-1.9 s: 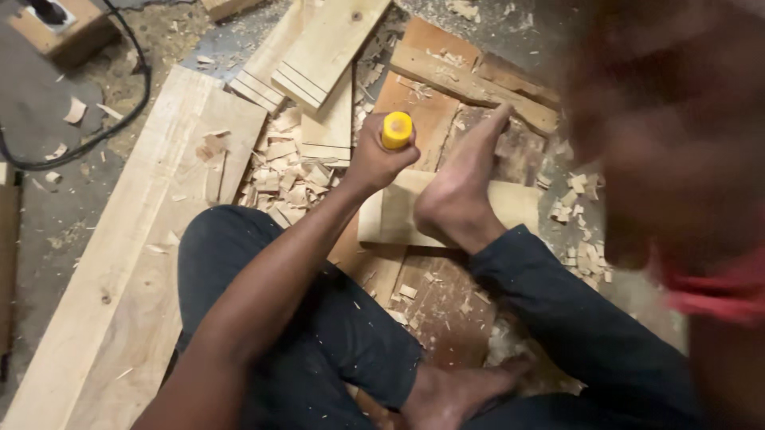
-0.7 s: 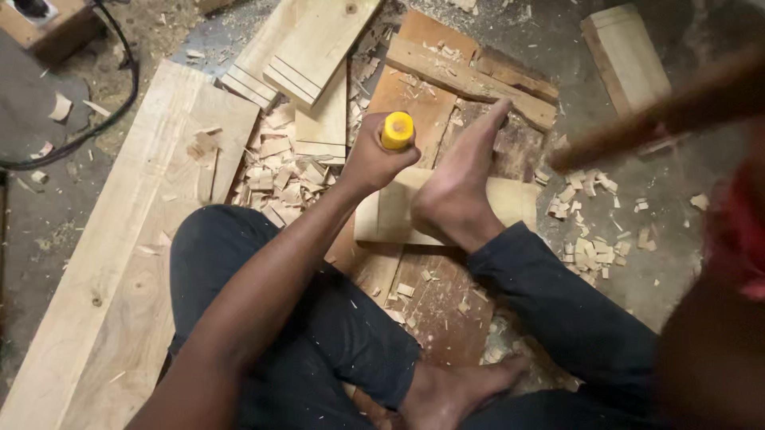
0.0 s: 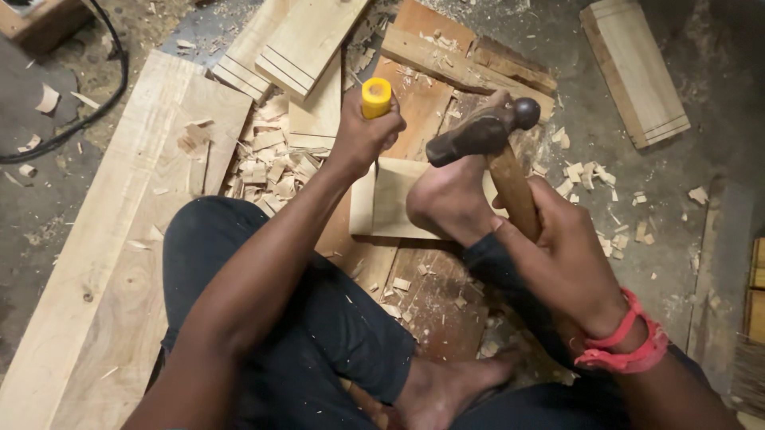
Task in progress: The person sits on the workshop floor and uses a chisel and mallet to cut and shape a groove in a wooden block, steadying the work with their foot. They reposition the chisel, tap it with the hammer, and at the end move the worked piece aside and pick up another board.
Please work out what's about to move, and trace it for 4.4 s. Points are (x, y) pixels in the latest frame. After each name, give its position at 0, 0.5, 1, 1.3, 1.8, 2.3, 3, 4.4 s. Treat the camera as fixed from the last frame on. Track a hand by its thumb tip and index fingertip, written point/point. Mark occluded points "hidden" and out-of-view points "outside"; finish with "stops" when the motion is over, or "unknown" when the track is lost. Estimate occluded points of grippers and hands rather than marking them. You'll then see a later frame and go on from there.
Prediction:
yellow-handled chisel: (375, 115) (380, 139) (384, 139) (387, 143) (389, 142) (377, 125) (383, 164) (379, 153)
ball-peen hammer with wooden handle: (508, 179) (616, 214) (660, 188) (446, 133) (597, 97) (537, 168) (592, 165) (491, 182)
left hand: (404, 122)/(393, 120) (405, 154)/(396, 151) (409, 156)/(401, 151) (411, 156)/(401, 153) (411, 157)/(403, 154) (403, 131)/(397, 130) (404, 179)/(396, 176) (402, 168)/(395, 162)
right hand: (503, 222)/(508, 210) (509, 155)/(519, 118) (414, 133)/(418, 98) (466, 168)/(466, 147) (462, 161)/(463, 142) (513, 215)/(533, 210) (455, 173)/(458, 150) (486, 231)/(495, 216)

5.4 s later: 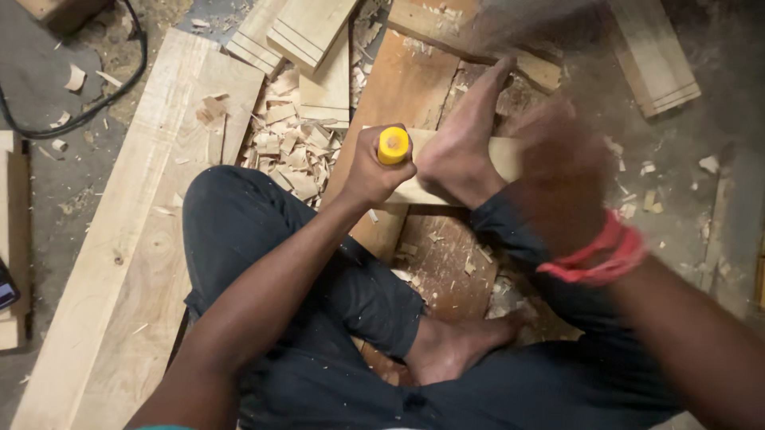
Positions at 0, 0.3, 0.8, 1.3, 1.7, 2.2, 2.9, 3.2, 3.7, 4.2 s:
yellow-handled chisel: (392, 148) (390, 145) (387, 145) (387, 144) (386, 142) (391, 162) (390, 179) (387, 172) (320, 122) (342, 124)
ball-peen hammer with wooden handle: (550, 102) (673, 158) (516, 77) (482, 157) (510, 182) (571, 105) (436, 186) (638, 153) (568, 166) (461, 46)
left hand: (412, 165)/(405, 161) (412, 161)/(403, 156) (408, 165)/(399, 159) (409, 157)/(403, 153) (410, 158)/(402, 154) (413, 178)/(403, 173) (411, 183)/(404, 167) (407, 184)/(399, 178) (301, 96)/(301, 105) (326, 99)/(324, 102)
right hand: (471, 175)/(518, 109) (432, 121)/(530, 24) (509, 132)/(496, 98) (505, 205)/(505, 181) (507, 227)/(512, 212) (493, 158)/(495, 163) (463, 225)/(462, 191) (543, 163)/(543, 168) (529, 184)/(538, 187) (432, 72)/(446, 63)

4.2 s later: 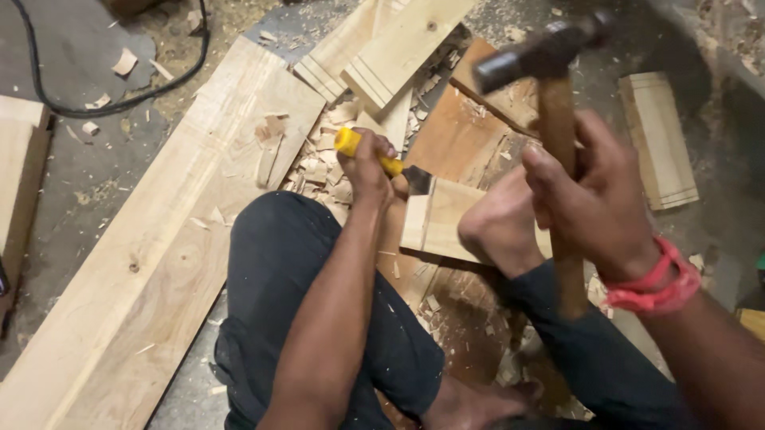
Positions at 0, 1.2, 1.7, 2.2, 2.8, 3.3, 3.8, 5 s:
yellow-handled chisel: (382, 160) (389, 168) (402, 168) (388, 168) (407, 178) (388, 187) (402, 202) (469, 158)
ball-peen hammer with wooden handle: (558, 137) (403, 113) (417, 107) (407, 110) (392, 113) (405, 123) (409, 157) (642, 155)
left hand: (373, 133)/(370, 136) (383, 140)/(380, 144) (402, 155)/(395, 151) (383, 140)/(382, 145) (390, 158)/(389, 163) (385, 164)/(381, 167) (399, 187)/(393, 183) (502, 172)/(482, 167)
right hand: (525, 154)/(535, 147) (397, 129)/(360, 73) (402, 118)/(364, 100) (409, 126)/(374, 74) (399, 125)/(367, 90) (411, 137)/(381, 91) (390, 167)/(384, 149) (602, 177)/(635, 117)

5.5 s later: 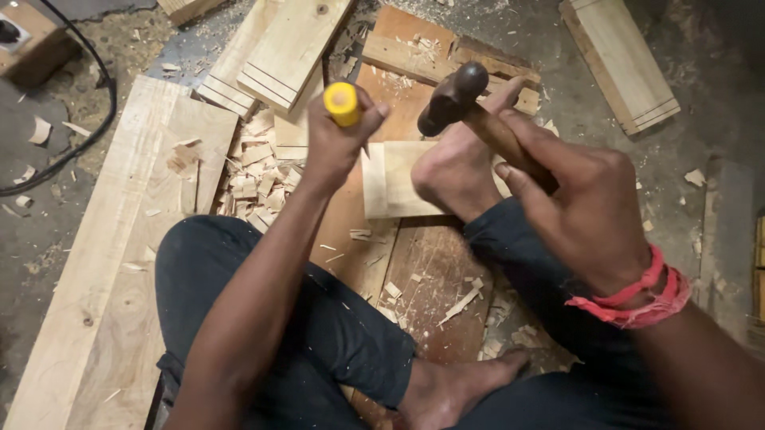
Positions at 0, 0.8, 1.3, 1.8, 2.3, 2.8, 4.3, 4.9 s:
yellow-handled chisel: (347, 116) (356, 103) (339, 148) (340, 141) (332, 186) (343, 158) (351, 128) (341, 132)
ball-peen hammer with wooden handle: (504, 141) (467, 224) (464, 383) (435, 382) (426, 383) (420, 352) (429, 333) (427, 332)
short pale wooden block with chiseled end: (448, 178) (448, 178) (450, 175) (437, 164) (441, 191) (439, 205) stops
left hand: (385, 112)/(369, 117) (379, 125)/(364, 94) (380, 179)/(373, 141) (379, 148)/(386, 143) (367, 198)/(378, 191) (371, 176)/(360, 161) (365, 116)/(361, 118) (353, 123)/(346, 123)
right hand: (506, 173)/(506, 110) (474, 256)/(474, 218) (459, 424)/(471, 383) (426, 423)/(438, 376) (415, 421)/(427, 367) (415, 382)/(425, 351) (418, 347)/(416, 336) (415, 348)/(414, 337)

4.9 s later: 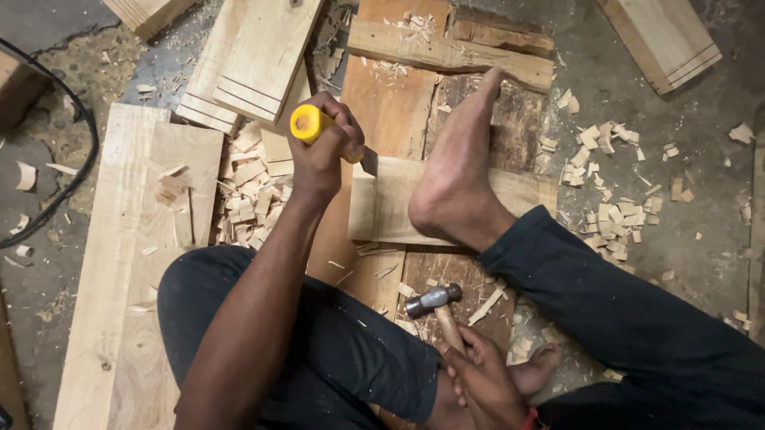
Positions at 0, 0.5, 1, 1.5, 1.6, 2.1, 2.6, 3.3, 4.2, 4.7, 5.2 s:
yellow-handled chisel: (335, 139) (344, 136) (351, 130) (355, 127) (354, 127) (366, 121) (374, 125) (373, 120) (377, 131) (372, 133) (373, 144)
ball-peen hammer with wooden handle: (451, 331) (452, 330) (451, 330) (452, 330) (451, 330) (495, 251) (423, 122) (513, 185) (475, 144) (512, 154) (685, 225)
left hand: (346, 127)/(339, 128) (361, 131)/(362, 132) (375, 124)/(367, 129) (384, 124)/(374, 131) (384, 124)/(374, 132) (396, 126)/(386, 130) (402, 122)/(396, 128) (404, 134)/(392, 140) (408, 144)/(395, 145) (404, 142)/(393, 149) (403, 152)/(392, 157)
right hand: (440, 349)/(438, 336) (442, 350)/(439, 338) (439, 348)/(440, 338) (441, 347)/(439, 339) (442, 348)/(441, 338) (492, 296)/(492, 242) (452, 164)/(434, 88) (521, 230)/(522, 163) (490, 194)/(485, 125) (514, 215)/(523, 134) (384, 184)/(492, 61)

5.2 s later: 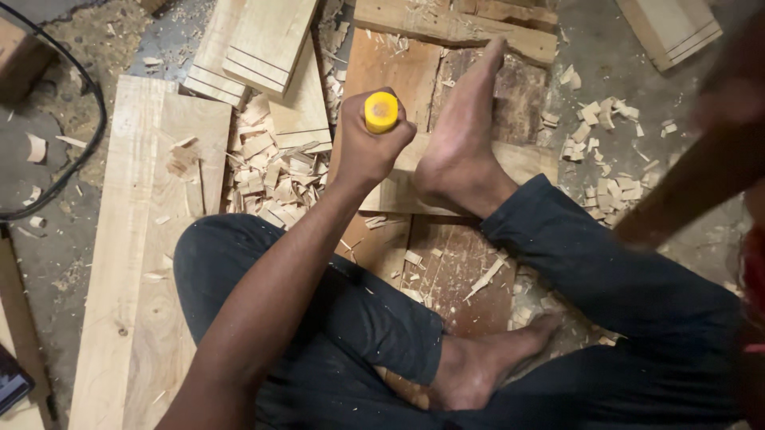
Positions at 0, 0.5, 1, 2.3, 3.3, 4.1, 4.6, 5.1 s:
yellow-handled chisel: (380, 116) (375, 119) (375, 118) (394, 131) (387, 134) (391, 142) (383, 141) (385, 157)
ball-peen hammer with wooden handle: (681, 185) (476, 141) (529, 172) (579, 125) (515, 198) (719, 152) (478, 177) (527, 201)
left hand: (409, 124)/(398, 129) (414, 129)/(402, 131) (408, 130)/(396, 138) (418, 145)/(406, 146) (424, 147)/(401, 151) (415, 158)/(403, 161) (414, 157)/(403, 153) (410, 169)/(398, 170)
right hand: (391, 154)/(499, 29) (488, 181)/(485, 113) (525, 211)/(533, 147) (516, 201)/(626, 66) (509, 234)/(515, 186) (575, 196)/(603, 140) (493, 221)/(497, 192) (519, 243)/(535, 224)

